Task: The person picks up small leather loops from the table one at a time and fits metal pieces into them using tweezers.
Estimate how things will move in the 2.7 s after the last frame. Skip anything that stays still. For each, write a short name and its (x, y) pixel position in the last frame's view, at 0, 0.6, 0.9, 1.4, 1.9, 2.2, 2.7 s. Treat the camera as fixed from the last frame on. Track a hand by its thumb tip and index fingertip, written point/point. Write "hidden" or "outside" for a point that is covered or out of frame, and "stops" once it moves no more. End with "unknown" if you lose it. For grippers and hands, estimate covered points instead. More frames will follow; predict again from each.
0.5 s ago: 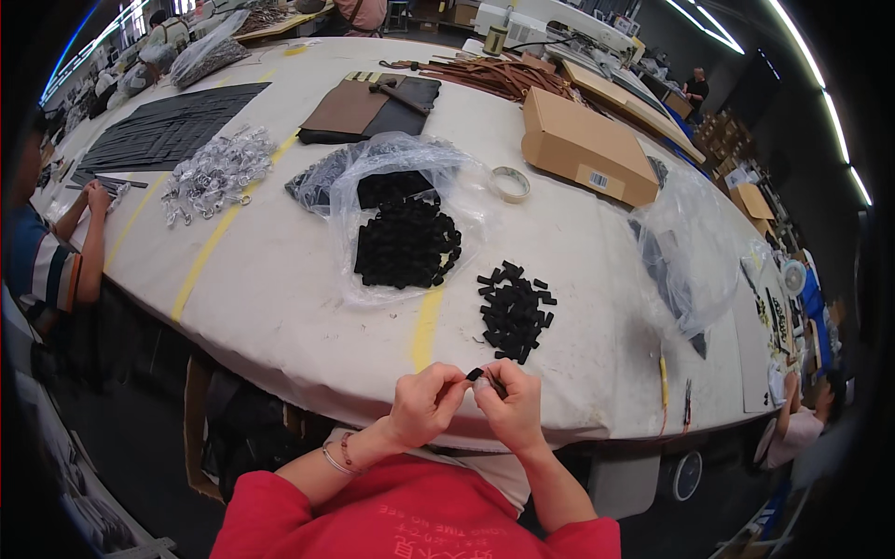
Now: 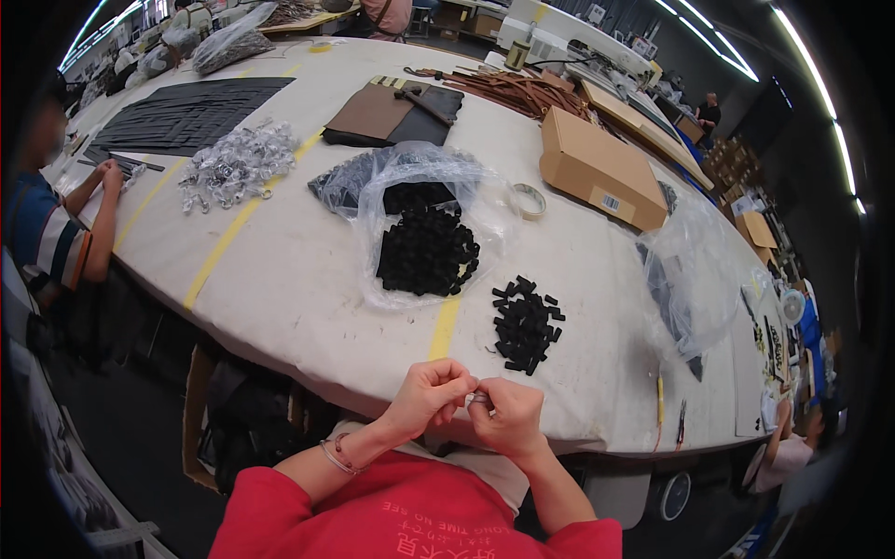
small black leather loop: (473, 391) (500, 361) (500, 366) (503, 372) (518, 388) (514, 377) (499, 341)
metal tweezers: (484, 400) (516, 375) (520, 372) (529, 369) (533, 378) (531, 365) (515, 356)
left hand: (468, 380)/(470, 384) (496, 367)/(492, 368) (497, 367)/(494, 366) (498, 381)/(499, 378) (509, 394)/(509, 388) (508, 376)/(510, 371) (491, 338)/(495, 336)
right hand: (483, 389)/(483, 388) (497, 369)/(502, 370) (505, 370)/(507, 363) (511, 360)/(509, 358) (522, 382)/(517, 376) (519, 378)/(523, 372) (516, 349)/(508, 351)

